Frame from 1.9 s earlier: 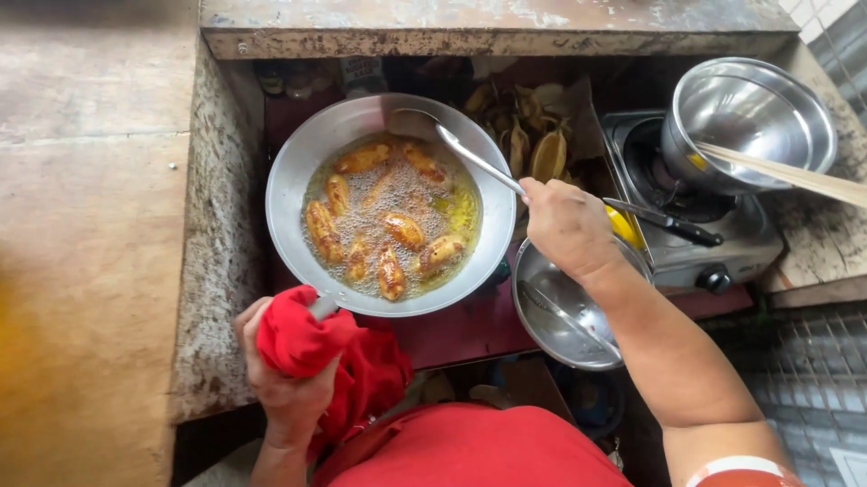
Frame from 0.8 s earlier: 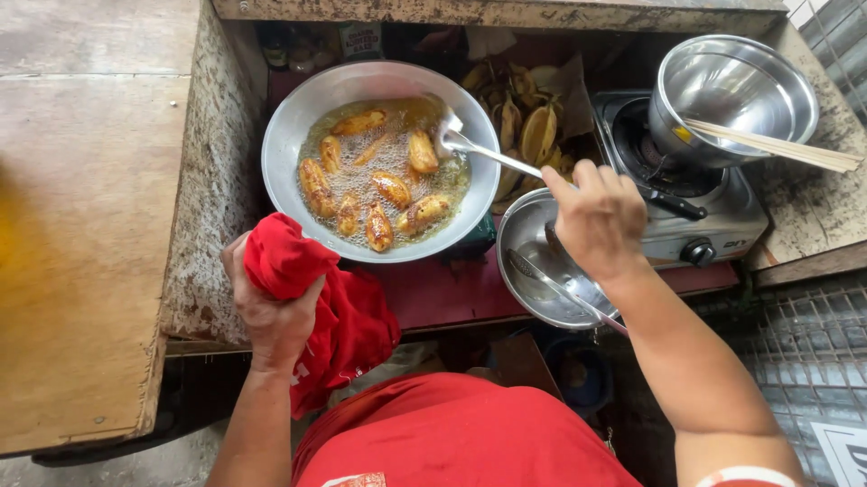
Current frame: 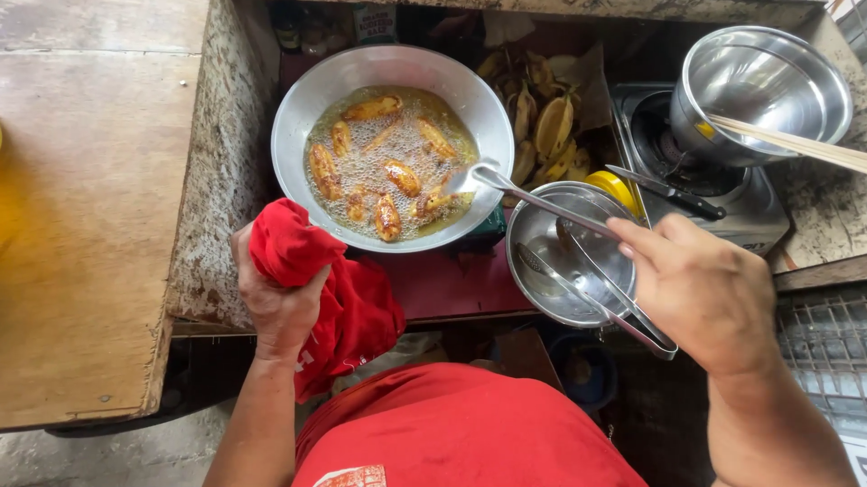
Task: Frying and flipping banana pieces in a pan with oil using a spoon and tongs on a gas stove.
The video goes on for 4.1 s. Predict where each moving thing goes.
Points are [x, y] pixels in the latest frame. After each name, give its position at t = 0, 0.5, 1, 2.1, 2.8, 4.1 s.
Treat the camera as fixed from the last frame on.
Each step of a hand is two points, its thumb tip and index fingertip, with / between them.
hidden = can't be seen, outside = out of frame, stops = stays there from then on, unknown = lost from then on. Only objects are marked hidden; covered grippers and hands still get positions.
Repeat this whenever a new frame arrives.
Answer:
long metal spoon: [526, 198] [492, 188] [517, 175] [537, 201] [537, 184] [404, 149]
fried banana piece: [340, 138] [340, 138] [340, 138] [340, 138] [340, 138] [350, 165]
fried banana piece: [433, 202] [413, 195] [435, 179] [435, 179] [458, 179] [437, 193]
right hand: [630, 248]/[617, 224] [574, 230]/[561, 218] [606, 225]/[590, 211] [633, 247]/[618, 226] [633, 228]/[614, 213] [493, 183]/[475, 182]

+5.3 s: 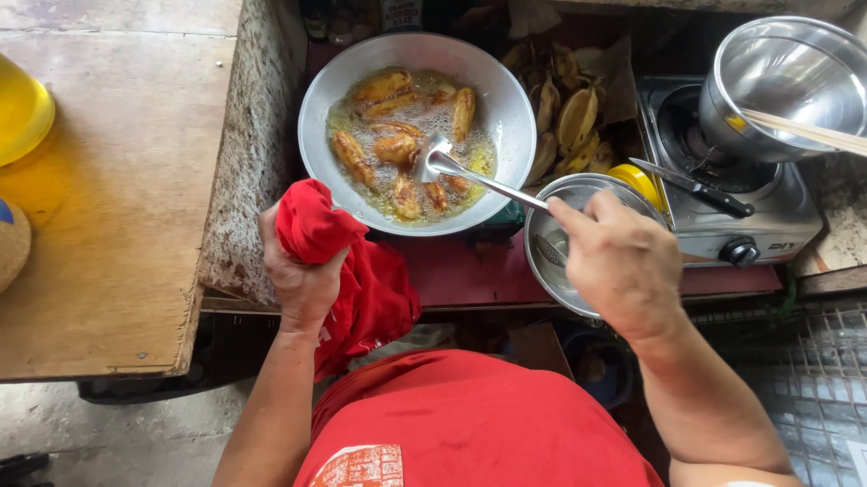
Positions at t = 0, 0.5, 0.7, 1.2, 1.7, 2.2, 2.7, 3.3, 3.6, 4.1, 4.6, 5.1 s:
long metal spoon: [481, 180] [404, 143] [423, 166] [499, 196] [463, 203] [476, 182] [521, 197] [492, 215] [452, 176] [454, 177] [482, 207] [465, 93]
fried banana piece: [352, 157] [352, 157] [381, 193] [404, 197] [374, 190] stops
fried banana piece: [405, 198] [405, 198] [405, 198] [433, 212] [429, 209] [429, 209] [429, 209] [399, 187] [387, 172] [396, 177] [430, 206] [424, 210]
fried banana piece: [436, 195] [436, 195] [436, 195] [436, 195] [436, 195] [436, 195] [457, 199] [472, 188] stops
right hand: [576, 225]/[551, 207] [498, 185]/[464, 170] [523, 203]/[484, 183] [617, 228]/[589, 214] [552, 223]/[531, 217] [569, 211]/[550, 200] [631, 247]/[614, 219] [587, 270]/[571, 247] [533, 225]/[519, 208] [540, 223]/[519, 203] [571, 247]/[548, 229] [517, 139]/[509, 135]

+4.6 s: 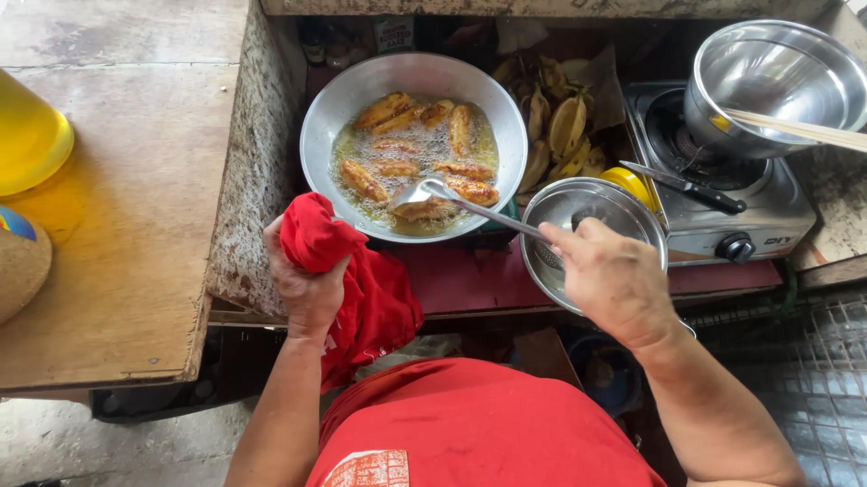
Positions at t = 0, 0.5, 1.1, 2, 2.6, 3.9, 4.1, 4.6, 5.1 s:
long metal spoon: [474, 208] [455, 103] [451, 165] [453, 140] [442, 122] [465, 147] [500, 109] [497, 156] [532, 175]
fried banana piece: [383, 111] [382, 108] [353, 172] [362, 157] stops
fried banana piece: [461, 130] [461, 130] [461, 130] [461, 130] [461, 130] [461, 130] [461, 130] [452, 154] [449, 160]
right hand: [561, 243]/[539, 227] [507, 144]/[500, 141] [533, 204]/[518, 194] [534, 183]/[516, 169] [504, 161]/[493, 155] [537, 191]/[525, 184] [562, 169]/[557, 165] [579, 219]/[567, 199] [623, 241]/[608, 212]

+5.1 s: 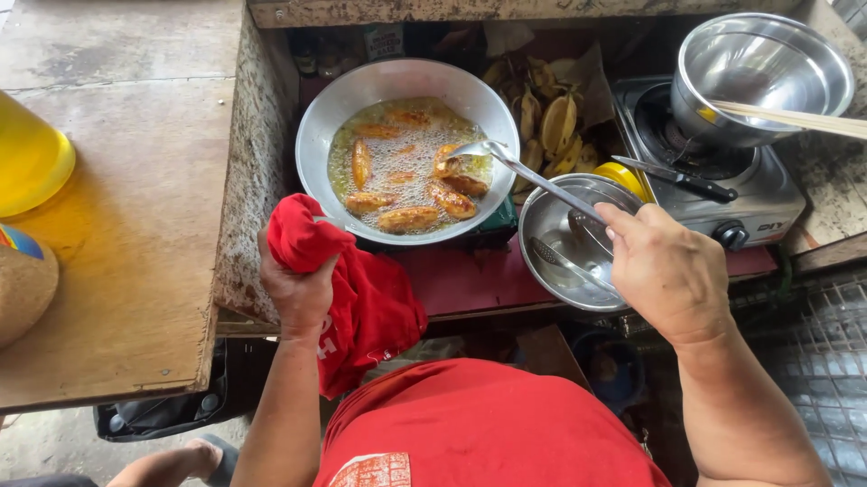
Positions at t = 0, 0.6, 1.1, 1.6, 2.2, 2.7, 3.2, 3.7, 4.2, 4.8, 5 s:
long metal spoon: [526, 173] [496, 175] [477, 169] [414, 166] [435, 196] [401, 191] [462, 138] [549, 134] [511, 190] [467, 198] [486, 170]
fried banana piece: [360, 164] [360, 164] [360, 164] [361, 181] [374, 160] [377, 141] [415, 108] [438, 113] stops
fried banana piece: [444, 161] [439, 139] [422, 141] [468, 137] stops
fried banana piece: [370, 203] [370, 203] [370, 203] [370, 203] [380, 208] [399, 165] [435, 152] [451, 149] [434, 150] [419, 155] [419, 155]
fried banana piece: [408, 219] [408, 219] [408, 219] [408, 219] [408, 219] [425, 204] [364, 188] stops
fried banana piece: [452, 200] [452, 200] [452, 200] [452, 200] [452, 200] [452, 200] [452, 200] [452, 200] [452, 200] [378, 196] [387, 203]
fried banana piece: [466, 184] [466, 184] [466, 184] [466, 184] [466, 184] [466, 184] [466, 184] [466, 184] [429, 185] [425, 191] [424, 192]
right hand: [618, 233]/[602, 205] [574, 221]/[558, 208] [560, 204]/[539, 192] [514, 185]/[476, 173] [525, 186]/[519, 179] [458, 190]/[463, 193] [543, 149]/[534, 148] [649, 160]/[639, 145] [592, 206]/[584, 197] [551, 209]/[537, 205] [570, 195]/[555, 188]

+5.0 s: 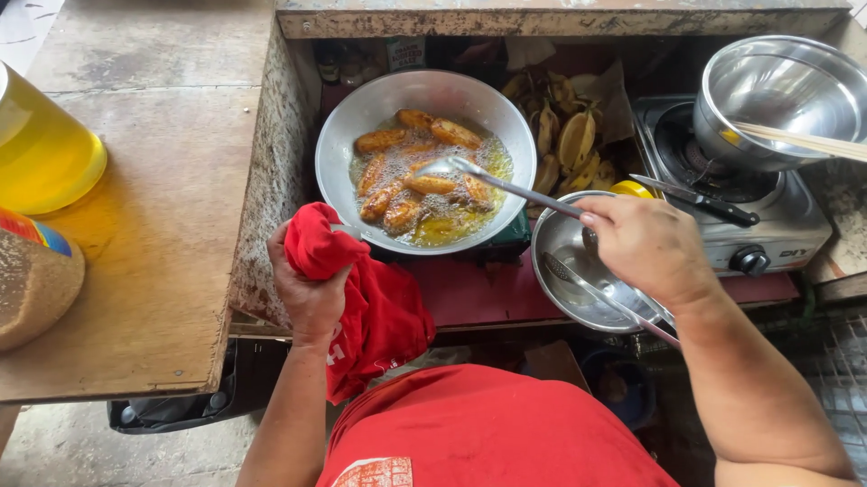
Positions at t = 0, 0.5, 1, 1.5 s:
long metal spoon: [501, 185] [521, 212] [527, 204] [500, 144]
right hand: [585, 214]/[571, 207] [611, 251]/[600, 232] [611, 238]/[600, 229] [581, 184]/[555, 163]

